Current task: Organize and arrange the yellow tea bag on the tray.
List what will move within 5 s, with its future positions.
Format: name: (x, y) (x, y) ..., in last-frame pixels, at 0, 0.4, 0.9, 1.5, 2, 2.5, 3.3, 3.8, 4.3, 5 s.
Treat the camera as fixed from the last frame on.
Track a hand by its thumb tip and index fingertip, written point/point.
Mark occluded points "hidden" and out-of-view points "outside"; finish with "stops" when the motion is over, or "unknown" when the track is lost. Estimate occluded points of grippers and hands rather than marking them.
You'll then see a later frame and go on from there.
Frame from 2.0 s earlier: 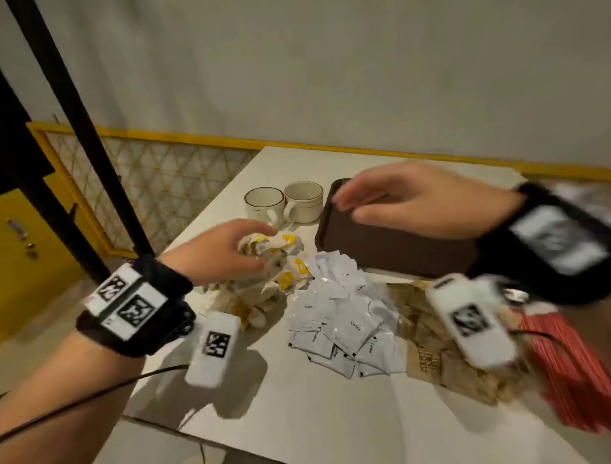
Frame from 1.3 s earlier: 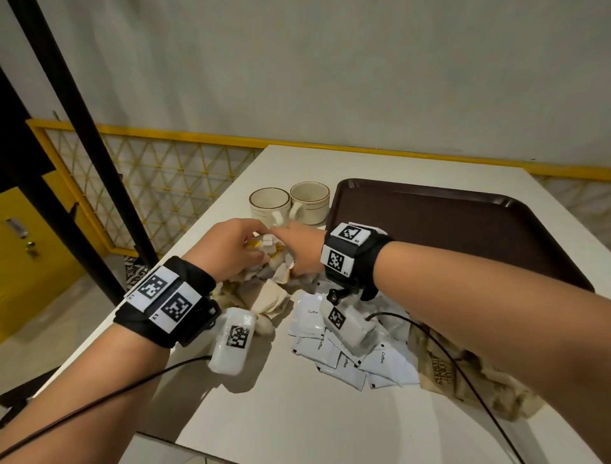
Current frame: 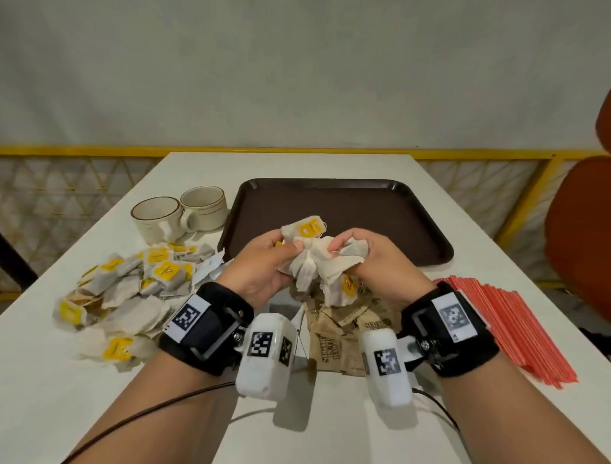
bunch of yellow-tagged tea bags: (320, 258) (318, 271) (318, 271) (323, 269) (319, 261) (323, 260) (327, 262) (330, 264) (324, 249) (328, 254)
yellow-tagged tea bag: hidden hidden hidden hidden hidden hidden (359, 247) (359, 244) (360, 233) (365, 251)
left hand: (302, 243)/(313, 233) (310, 263)/(313, 250) (303, 248)/(303, 236) (312, 238)/(324, 245) (302, 234)/(310, 230) (303, 237)/(315, 236) (313, 261)/(313, 252) (335, 257)/(334, 265) (316, 238)/(320, 243) (312, 245)/(315, 244)
right hand: (334, 260)/(328, 254) (327, 268)/(324, 259) (345, 260)/(333, 241) (332, 263)/(316, 255) (336, 248)/(332, 244) (328, 252)/(322, 241) (332, 248)/(332, 241) (341, 251)/(333, 243) (331, 243)/(329, 230) (331, 259)/(334, 242)

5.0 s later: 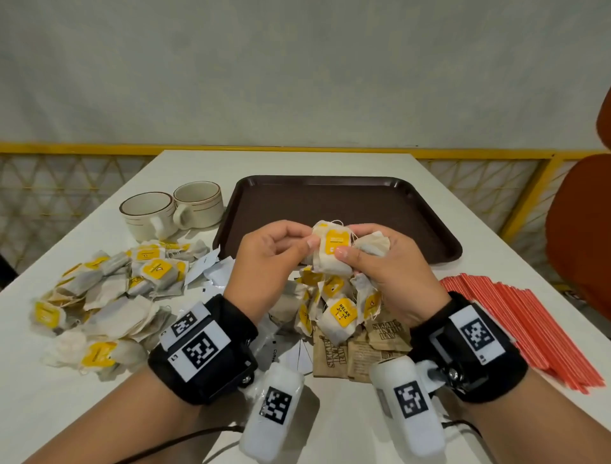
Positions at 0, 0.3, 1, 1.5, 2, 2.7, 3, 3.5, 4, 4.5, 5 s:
bunch of yellow-tagged tea bags: (332, 248) (336, 246) (307, 247) (304, 246) (298, 239) (297, 235) (306, 244) (299, 245) (298, 247) (299, 249) (301, 252)
yellow-tagged tea bag: (372, 244) (373, 245) (348, 253) (349, 260) (323, 266) (314, 266) (312, 249) hidden hidden hidden hidden
yellow-tagged tea bag: hidden hidden hidden hidden hidden hidden hidden hidden (359, 250) (386, 300) (374, 321)
left hand: (315, 238)/(318, 237) (332, 246)/(328, 225) (296, 242)/(308, 238) (293, 240)/(304, 233) (288, 237)/(295, 231) (294, 234)/(292, 224) (302, 242)/(298, 226) (296, 239)/(287, 215) (293, 240)/(286, 218) (295, 242)/(290, 220) (299, 246)/(290, 222)
right hand: (336, 253)/(339, 235) (335, 252)/(340, 245) (342, 240)/(345, 225) (338, 272)/(343, 244) (322, 258)/(325, 256) (325, 260)/(304, 227) (317, 244)/(306, 206) (345, 251)/(335, 231) (361, 244)/(372, 249) (387, 300)/(379, 277) (367, 321)/(338, 309)

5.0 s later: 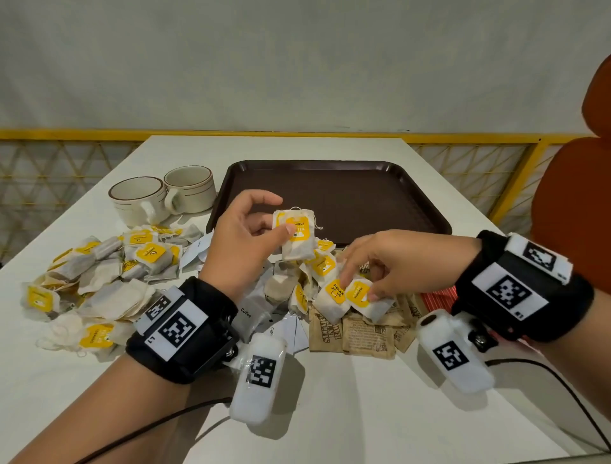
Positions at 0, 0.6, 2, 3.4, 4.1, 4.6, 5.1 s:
bunch of yellow-tagged tea bags: (296, 232) (299, 225) (292, 225) (303, 230) (292, 223) (306, 230) (280, 217)
yellow-tagged tea bag: (368, 298) (337, 221) (319, 241) (319, 222) hidden hidden hidden
yellow-tagged tea bag: hidden hidden hidden hidden (317, 253) (311, 230) hidden
left hand: (293, 227)/(284, 203) (305, 226)/(319, 217) (311, 228)/(313, 223) (297, 215)/(296, 203) (286, 213)/(283, 201) (309, 226)/(300, 207) (277, 209)/(262, 186)
right hand: (361, 298)/(333, 287) (346, 219)/(339, 213) (313, 240)/(304, 212) (317, 220)/(320, 202) (322, 235)/(310, 215) (312, 225)/(309, 206) (334, 302)/(342, 269)

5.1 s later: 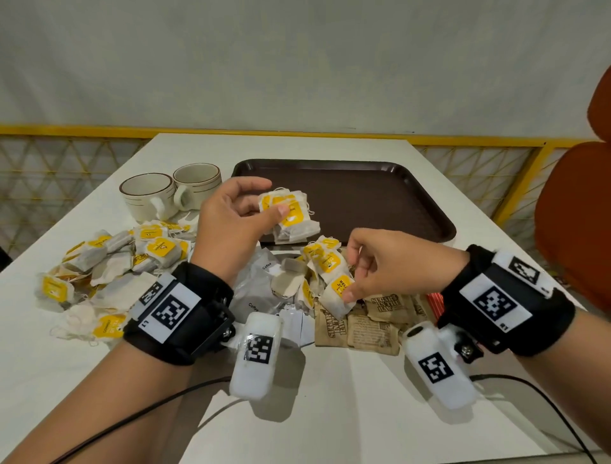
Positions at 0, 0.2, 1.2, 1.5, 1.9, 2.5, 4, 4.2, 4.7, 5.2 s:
bunch of yellow-tagged tea bags: (288, 214) (288, 214) (287, 199) (261, 143) (263, 157) (254, 166) (255, 169) (253, 171) stops
yellow-tagged tea bag: (338, 295) (339, 292) (330, 244) (295, 130) (273, 149) (252, 168) hidden hidden hidden hidden
left hand: (286, 206)/(272, 184) (285, 206)/(271, 184) (280, 193)/(263, 176) (258, 138)/(253, 125) (254, 153)/(258, 145) (244, 157)/(247, 154) (252, 162)/(263, 157) (246, 159)/(259, 153) (232, 156)/(239, 152) (244, 158)/(243, 154)
right hand: (339, 298)/(348, 266) (344, 289)/(343, 264) (333, 241)/(320, 233) (302, 127)/(302, 121) (277, 150)/(277, 145) (264, 155)/(264, 153) (269, 172)/(256, 169) (270, 173)/(258, 169) (273, 167)/(267, 163) (262, 169)/(255, 165)

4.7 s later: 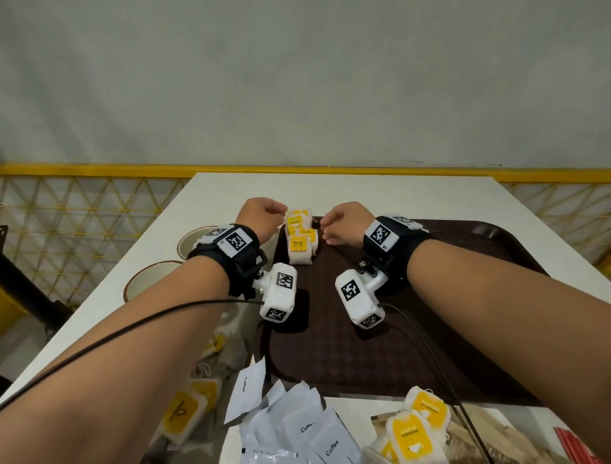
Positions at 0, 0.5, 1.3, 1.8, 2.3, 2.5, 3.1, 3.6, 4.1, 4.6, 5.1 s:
bunch of yellow-tagged tea bags: (301, 236) (299, 232) (301, 227) (300, 231) (299, 237) (299, 236) (299, 234) (299, 238) (297, 241) (298, 238) (293, 247)
left hand: (278, 219)/(286, 212) (292, 218)/(290, 211) (291, 208)/(292, 208) (288, 215)/(289, 212) (292, 213)/(296, 216) (288, 216)/(293, 219) (290, 210)/(289, 213) (284, 209)/(285, 213) (289, 225)/(289, 227) (289, 217)/(292, 220) (285, 243)/(285, 242)
right hand: (328, 234)/(322, 230) (315, 236)/(306, 229) (322, 234)/(309, 229) (310, 234)/(303, 227) (314, 236)/(303, 229) (315, 234)/(303, 226) (302, 237)/(296, 229) (322, 232)/(316, 231) (306, 244)/(306, 240) (312, 251)/(307, 244) (304, 255)/(301, 244)

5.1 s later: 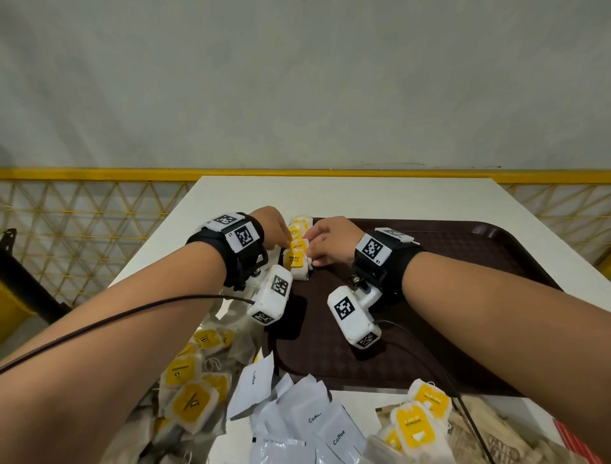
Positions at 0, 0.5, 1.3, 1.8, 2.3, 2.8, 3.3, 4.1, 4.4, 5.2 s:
right hand: (309, 255)/(306, 245) (312, 257)/(310, 248) (317, 245)/(307, 236) (322, 243)/(307, 232) (295, 278)/(302, 265) (297, 271)/(306, 267) (295, 270)/(305, 266) (300, 272)/(307, 266) (301, 270)/(307, 265) (291, 268)/(306, 262)

